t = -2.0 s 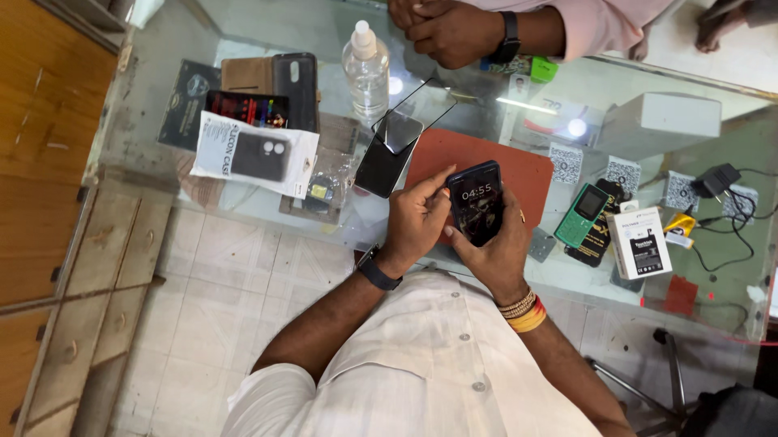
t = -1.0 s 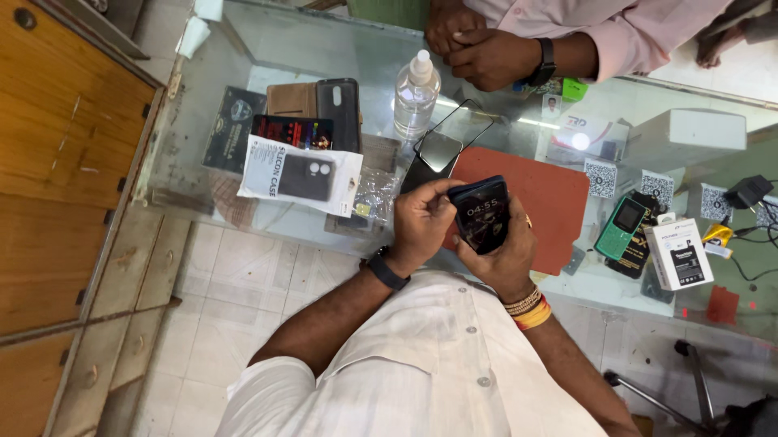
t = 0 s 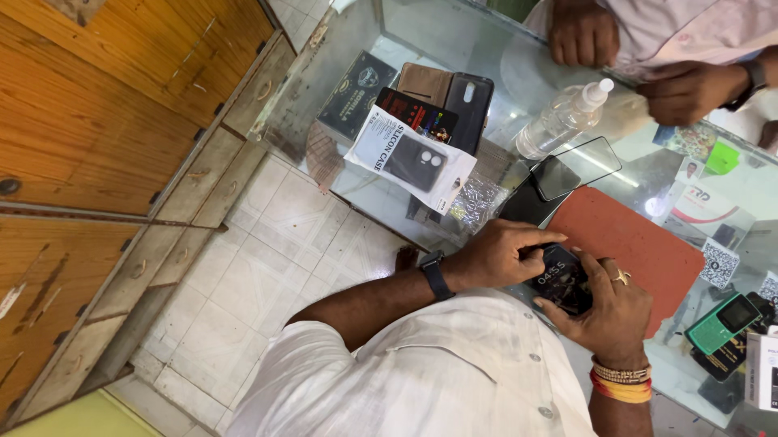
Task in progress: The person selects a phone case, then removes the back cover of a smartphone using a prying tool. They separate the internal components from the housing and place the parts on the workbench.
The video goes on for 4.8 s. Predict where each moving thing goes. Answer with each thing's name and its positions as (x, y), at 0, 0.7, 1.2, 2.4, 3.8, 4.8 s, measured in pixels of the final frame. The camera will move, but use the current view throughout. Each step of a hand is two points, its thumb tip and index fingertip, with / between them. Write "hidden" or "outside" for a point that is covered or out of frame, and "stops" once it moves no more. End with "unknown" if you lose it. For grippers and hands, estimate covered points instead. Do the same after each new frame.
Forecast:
blue smartphone with clock display: (560, 279) (572, 279) (720, 216) (733, 179) (685, 115) (685, 115)
navy blue phone case: hidden (543, 252) (425, 152) (416, 164) (412, 186) (481, 383)
white silicone case package: (411, 160) (411, 160) (411, 160) (411, 160) (393, 206) (492, 421)
left hand: (539, 255)/(561, 237) (542, 243)/(553, 237) (396, 156)/(396, 123) (398, 183)/(411, 143) (400, 203)/(406, 164) (494, 401)/(506, 386)
right hand: (538, 297)/(581, 251) (541, 290)/(588, 244) (760, 205)/(701, 206) (734, 164)/(717, 171) (468, 199)/(508, 172) outside/(513, 413)

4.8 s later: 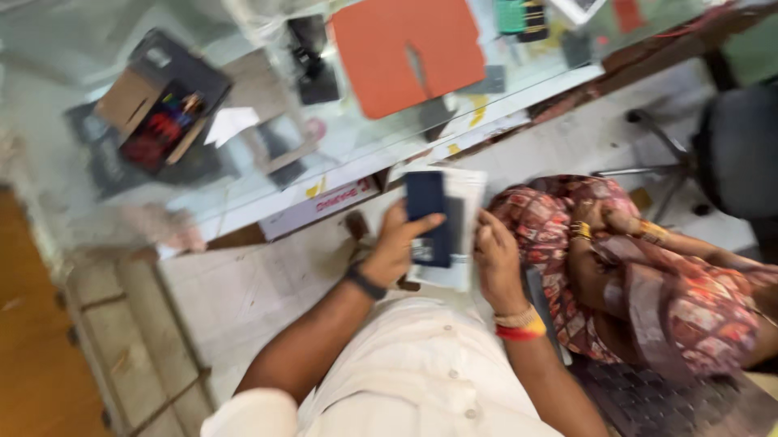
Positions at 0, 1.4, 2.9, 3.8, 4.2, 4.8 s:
white-edged smartphone with black screen: (314, 63) (314, 63) (314, 63) (312, 53) (321, 42) (428, 8)
black-rimmed glass screen protector: (310, 11) (310, 11) (310, 11) (310, 4) outside outside
left hand: (444, 217)/(443, 200) (316, 209)/(318, 212) (333, 87)/(329, 88) (341, 75)/(280, 51) (348, 68)/(290, 32) (407, 12)/outside
right hand: (484, 227)/(471, 211) (378, 151)/(393, 159) (561, 35)/outside (338, 11)/outside outside (454, 14)/(465, 4)

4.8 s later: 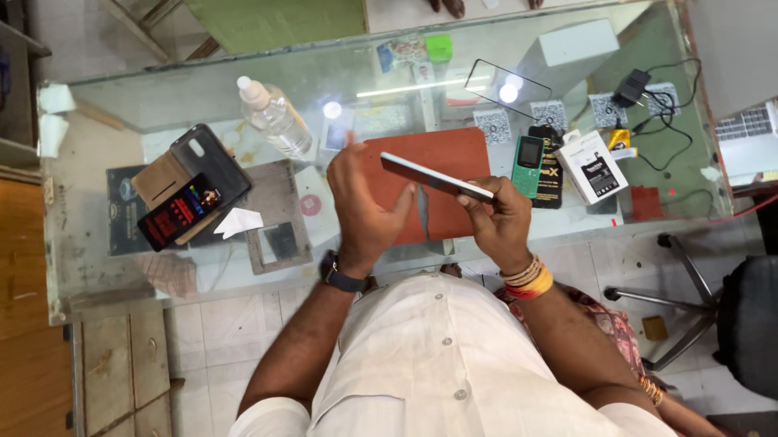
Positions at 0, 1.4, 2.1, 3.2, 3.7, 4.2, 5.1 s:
white-edged smartphone with black screen: (438, 177) (405, 181) (409, 182) (406, 169) (403, 173) (404, 176) (412, 168)
left hand: (410, 191)/(360, 140) (432, 178)/(406, 139) (436, 185)/(410, 142) (433, 168)/(406, 142) (431, 176)/(403, 140) (432, 180)/(403, 143) (443, 172)/(403, 150)
right hand: (458, 194)/(469, 188) (431, 209)/(429, 209) (432, 212)/(432, 213) (435, 198)/(432, 198) (433, 207)/(431, 206) (433, 210)/(432, 210) (443, 200)/(447, 200)

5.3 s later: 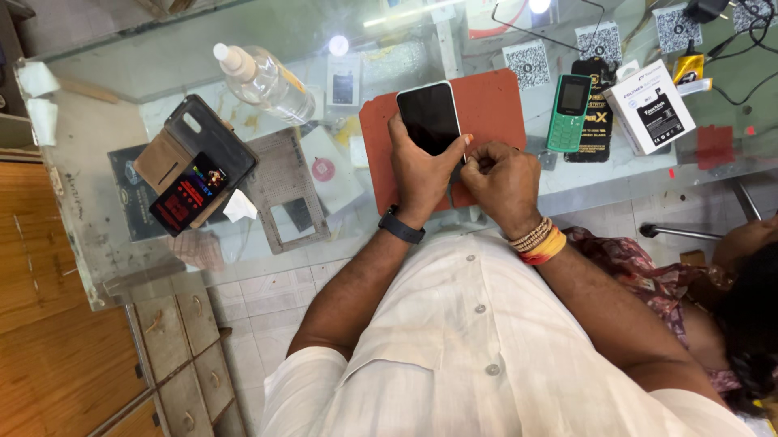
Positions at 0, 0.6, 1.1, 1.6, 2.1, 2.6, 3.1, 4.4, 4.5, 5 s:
white-edged smartphone with black screen: (432, 126) (450, 141) (564, 141) (606, 127) (767, 111) outside outside outside outside outside
left hand: (468, 133)/(416, 107) (475, 150)/(449, 105) (585, 152)/(563, 109) (632, 136)/(601, 85) outside outside outside outside outside outside
right hand: (471, 159)/(476, 161) (768, 164)/(736, 167) outside outside outside outside outside outside outside outside

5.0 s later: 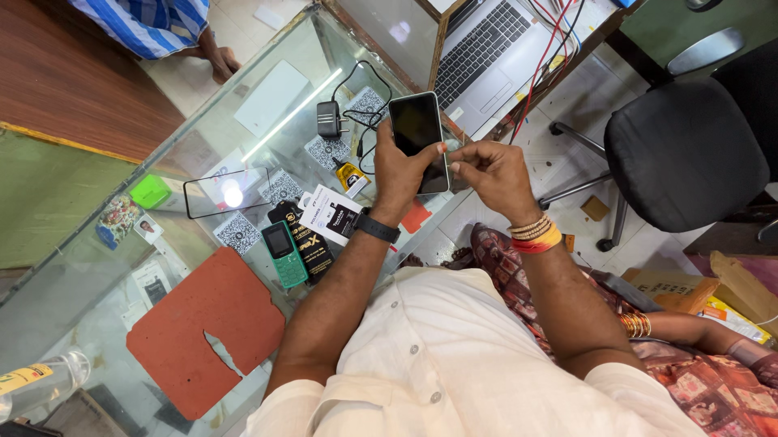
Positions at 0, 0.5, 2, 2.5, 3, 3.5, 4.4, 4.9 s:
white-edged smartphone with black screen: (419, 142) (376, 143) (160, 358) (154, 351) (160, 343) (160, 335) (136, 359) (137, 359)
thin metal prying tool: (449, 165) hidden (204, 367) (203, 360) (202, 354) (202, 347) (197, 360) (198, 361)
left hand: (451, 137)/(411, 104) (406, 139)/(366, 110) (166, 358)/(138, 337) (158, 346)/(128, 328) (165, 336)/(138, 315) (165, 333)/(137, 309) (133, 347)/(124, 326) (130, 349)/(127, 325)
right hand: (452, 163)/(449, 154) (464, 141)/(462, 132) (201, 364)/(201, 359) (193, 355)/(191, 349) (197, 350)/(196, 345) (197, 345)/(201, 341) (197, 360)/(196, 359) (196, 361)/(200, 361)

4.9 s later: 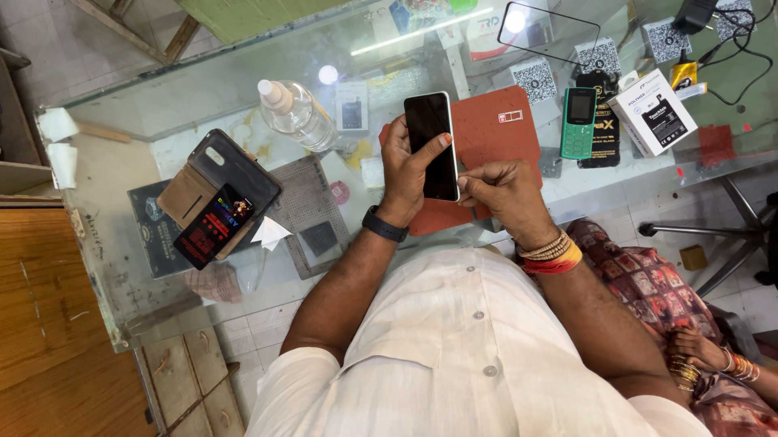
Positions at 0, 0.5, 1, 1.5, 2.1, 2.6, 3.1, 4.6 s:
white-edged smartphone with black screen: (432, 146) (434, 145) (435, 148) (436, 149) (436, 150) (438, 151) (443, 153) (461, 160)
thin metal prying tool: (459, 181) (461, 180) (461, 182) (462, 183) (463, 183) (462, 184) (464, 184) (496, 148)
left hand: (448, 130)/(432, 108) (451, 130)/(432, 107) (454, 134)/(433, 111) (456, 136)/(436, 113) (459, 139)/(435, 108) (460, 139)/(436, 107) (463, 144)/(441, 110) (483, 170)/(463, 125)
right hand: (462, 179)/(457, 182) (464, 178)/(459, 181) (466, 182)/(459, 182) (467, 183)/(461, 185) (465, 183)/(461, 185) (466, 182)/(460, 184) (466, 182)/(461, 189) (499, 146)/(492, 132)

